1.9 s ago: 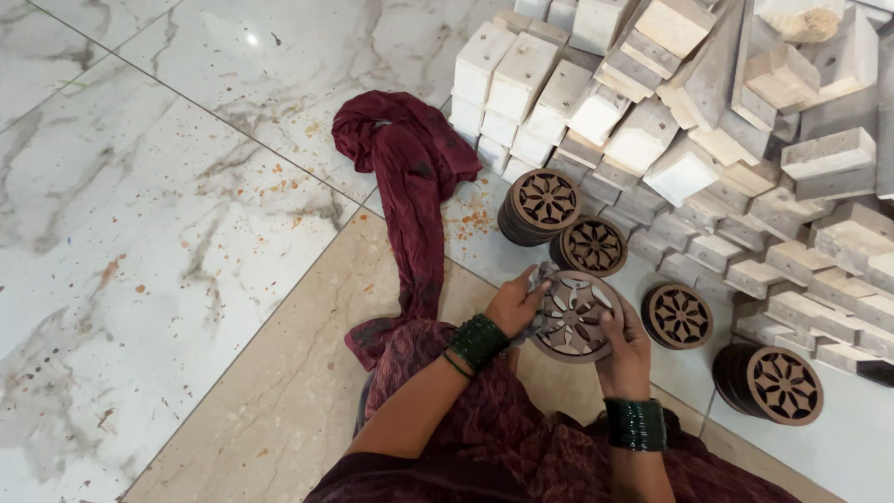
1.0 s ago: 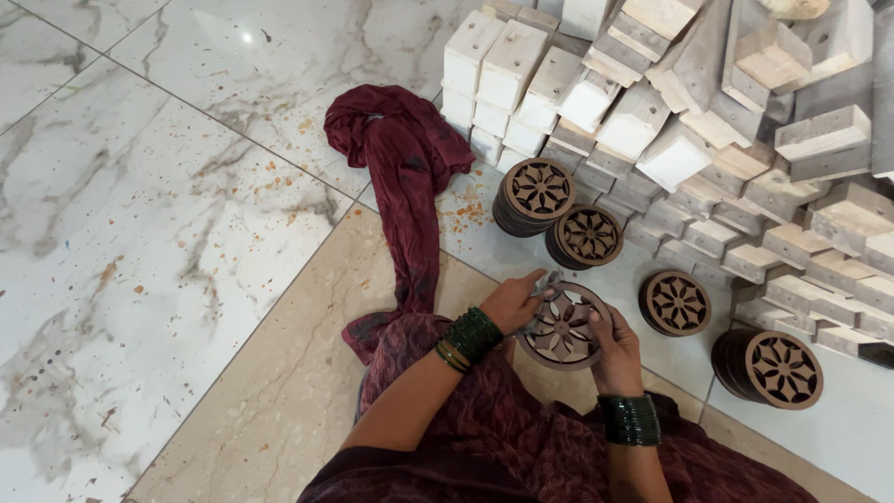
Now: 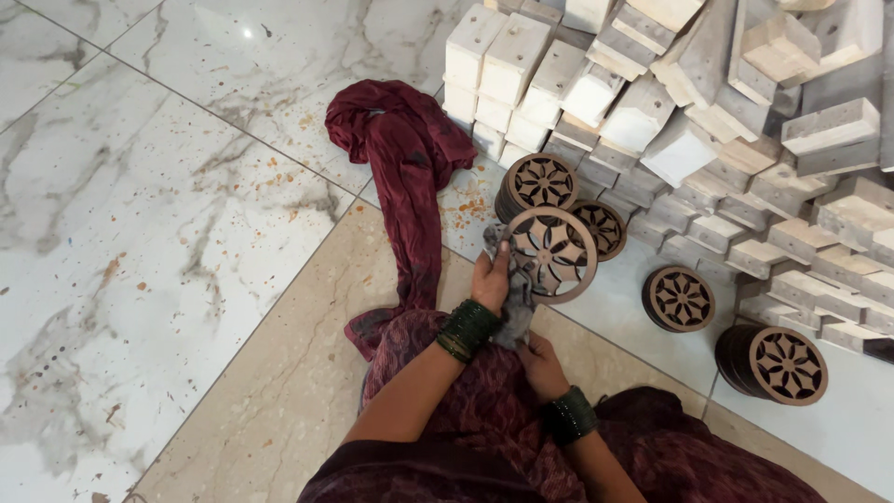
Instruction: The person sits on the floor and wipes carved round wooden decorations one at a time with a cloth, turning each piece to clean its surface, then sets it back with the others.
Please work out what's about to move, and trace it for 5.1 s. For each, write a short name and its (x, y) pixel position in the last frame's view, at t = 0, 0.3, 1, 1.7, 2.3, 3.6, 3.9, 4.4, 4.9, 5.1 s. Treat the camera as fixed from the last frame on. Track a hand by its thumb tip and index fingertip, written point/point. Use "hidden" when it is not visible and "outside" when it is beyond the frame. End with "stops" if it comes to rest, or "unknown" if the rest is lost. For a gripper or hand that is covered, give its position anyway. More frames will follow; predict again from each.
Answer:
carved round wooden disc: (549, 254) (552, 254) (567, 309) (572, 301) (572, 303) (561, 316) (563, 323) (558, 320) (644, 309) (615, 316)
grey wiping cloth: (514, 296) (520, 301) (533, 299) (550, 297) (515, 297) (550, 280) (543, 302) (529, 300) (554, 343) (539, 348)
left hand: (506, 244)/(504, 250) (509, 245)/(506, 232) (541, 275)/(531, 254) (550, 295)/(545, 252) (535, 245)/(551, 273) (556, 273)/(561, 229) (585, 314)/(602, 276) (531, 248)/(545, 237) (582, 311)/(590, 301) (578, 317)/(575, 320)
right hand: (511, 339)/(498, 330) (534, 342)/(519, 327) (534, 345)/(567, 300) (554, 328)/(559, 299) (609, 327)/(586, 295) (591, 316)/(569, 288) (597, 314)/(574, 294) (581, 327)/(584, 306) (702, 331)/(677, 294) (668, 328)/(645, 298)

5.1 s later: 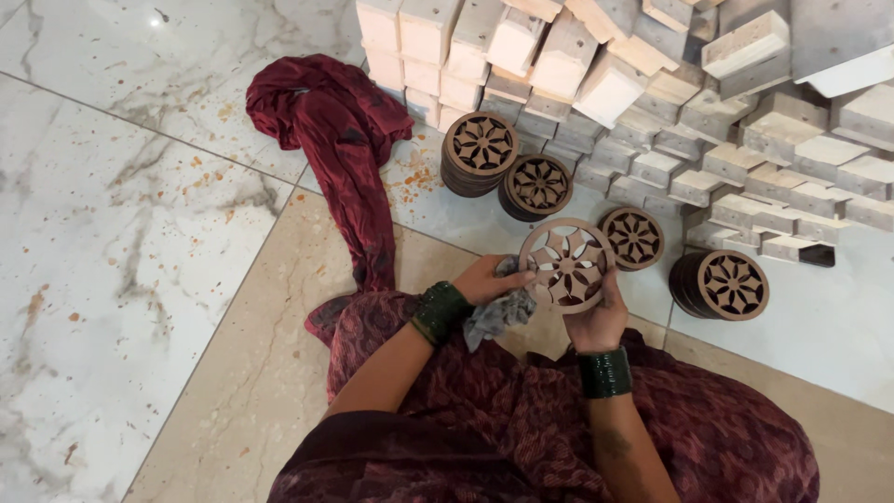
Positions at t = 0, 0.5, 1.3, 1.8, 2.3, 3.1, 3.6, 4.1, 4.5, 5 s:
carved round wooden disc: (566, 265) (548, 262) (610, 268) (632, 239) (629, 229) (631, 231) stops
grey wiping cloth: (499, 309) (493, 307) (479, 330) (476, 323) (479, 315) (480, 315) (479, 314) (481, 312) (485, 308) (488, 295)
left hand: (530, 272)/(530, 276) (523, 272)/(518, 269) (508, 315)/(497, 306) (504, 301)/(496, 293) (506, 290)/(489, 288) (507, 290)/(493, 288) (505, 291)/(492, 286) (507, 285)/(490, 279) (512, 290)/(494, 280) (500, 278)/(503, 267)
right hand: (616, 268)/(592, 243) (518, 305)/(575, 246) (578, 294)/(643, 250) (594, 262)/(661, 218) (597, 251)/(660, 205) (602, 256)/(663, 208) (602, 252)/(664, 208) (496, 343)/(494, 323) (526, 374)/(532, 368) (540, 287)/(538, 276)

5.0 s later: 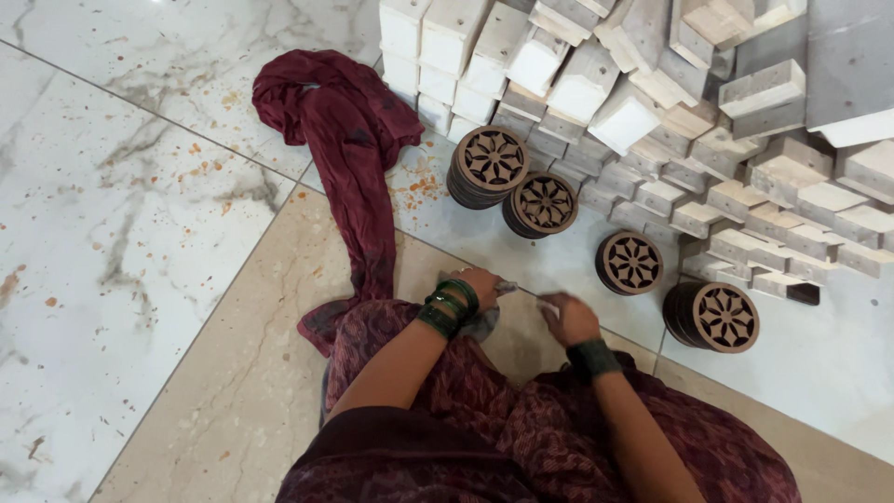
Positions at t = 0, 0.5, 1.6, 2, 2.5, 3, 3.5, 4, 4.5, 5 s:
carved round wooden disc: (543, 203) (544, 200) (570, 250) (570, 288) (544, 307) (540, 282) (499, 229) (501, 261) (530, 260) (528, 265)
grey wiping cloth: (487, 310) (498, 277) (490, 255) (494, 266) (499, 344) (509, 336) (601, 285) (504, 242) (538, 240) (532, 244)
left hand: (501, 294)/(504, 283) (506, 252)/(497, 247) (494, 224)/(492, 231) (498, 237)/(487, 222) (536, 307)/(543, 281) (529, 282)/(535, 278) (497, 247)/(497, 219) (502, 276)/(504, 260) (514, 279)/(527, 250) (507, 285)/(519, 258)
right hand: (541, 306)/(539, 295) (541, 235)/(548, 218) (609, 257)/(598, 255) (620, 299)/(600, 279) (599, 298)/(578, 287) (538, 321)/(529, 297) (621, 294)/(623, 278) (505, 236)/(512, 226) (564, 211)/(580, 207) (539, 221)/(545, 202)

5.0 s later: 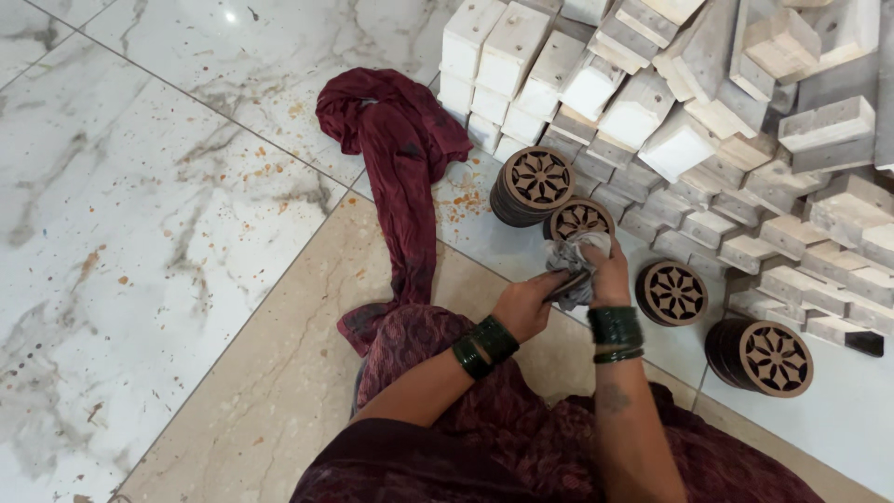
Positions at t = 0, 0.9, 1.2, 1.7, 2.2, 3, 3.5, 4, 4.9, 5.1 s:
carved round wooden disc: (567, 285) (552, 292) (585, 293) (586, 299) (561, 299) (564, 285) (567, 266) (560, 303) (553, 290) (556, 284)
grey wiping cloth: (574, 263) (572, 262) (593, 258) (595, 269) (580, 270) (606, 293) (578, 321) (604, 311) (579, 323) (570, 330)
left hand: (546, 302)/(561, 276) (555, 300)/(568, 284) (547, 309)/(579, 278) (549, 309)/(583, 281) (554, 311)/(574, 288) (553, 274)/(559, 274) (553, 269)/(559, 264) (548, 273)/(552, 277) (529, 258)/(536, 265) (529, 250)/(538, 255)
right hand: (583, 241)/(590, 223) (577, 274)/(587, 252) (608, 252)/(613, 232) (612, 265)/(615, 249) (585, 274)/(595, 252) (617, 278)/(615, 263) (592, 298)/(612, 280) (605, 302)/(609, 282) (584, 309)/(594, 288) (583, 314)/(600, 293)

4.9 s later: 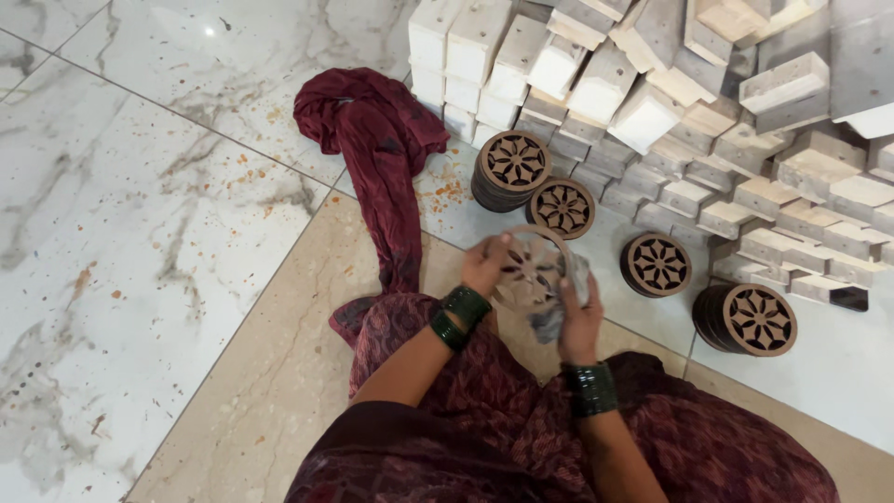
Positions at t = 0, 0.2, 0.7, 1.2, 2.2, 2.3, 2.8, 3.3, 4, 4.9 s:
carved round wooden disc: (534, 268) (536, 262) (539, 285) (545, 306) (528, 265) (525, 261) (539, 262) (548, 269) (556, 289) (540, 296)
grey wiping cloth: (562, 298) (553, 305) (580, 294) (589, 292) (553, 309) (545, 310) (563, 303) (578, 305) (540, 311) (507, 314)
left hand: (507, 238)/(516, 245) (506, 230)/(517, 235) (524, 244)/(529, 254) (539, 264)/(541, 271) (495, 228)/(511, 243) (487, 225)/(505, 237) (518, 236)/(525, 242) (531, 244)/(535, 246) (529, 247)/(540, 244) (542, 265)/(544, 269)
right hand: (564, 284)/(573, 263) (564, 288)/(580, 267) (578, 283)/(582, 262) (584, 291)/(584, 267) (556, 293)/(566, 268) (553, 295)/(565, 268) (562, 291)/(579, 265) (580, 291)/(598, 266) (595, 297)/(583, 277) (506, 333)/(541, 271)

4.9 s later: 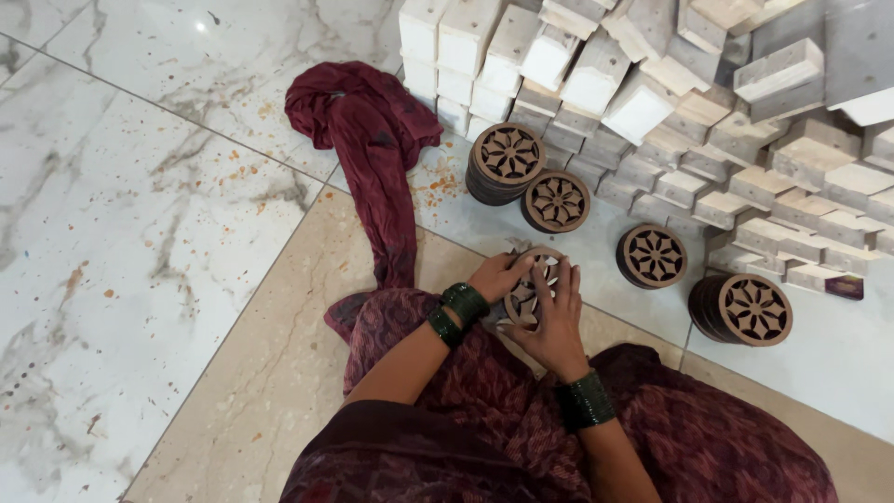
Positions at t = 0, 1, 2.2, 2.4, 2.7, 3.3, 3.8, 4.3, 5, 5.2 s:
carved round wooden disc: (535, 289) (551, 307) (602, 294) (597, 294) (591, 293) (561, 283) (579, 282) (558, 260) (567, 274) (576, 275)
grey wiping cloth: (501, 307) (554, 280) (526, 266) (526, 264) (529, 270) (517, 276) (524, 289) (518, 278) (520, 288) (522, 298)
left hand: (536, 258)/(538, 262) (564, 280)/(558, 262) (532, 245)/(519, 234) (529, 243)/(517, 231) (536, 250)/(524, 237) (538, 260)/(524, 238) (549, 273)/(531, 249) (533, 256)/(521, 243) (537, 267)/(527, 258) (544, 274)/(535, 264)
right hand: (501, 327)/(535, 264) (586, 292)/(539, 277) (660, 308)/(602, 267) (654, 302)/(598, 268) (643, 303)/(589, 267) (613, 290)/(584, 273) (614, 289)/(606, 276) (570, 295)/(615, 267) (545, 314)/(566, 287) (563, 320)/(582, 297)

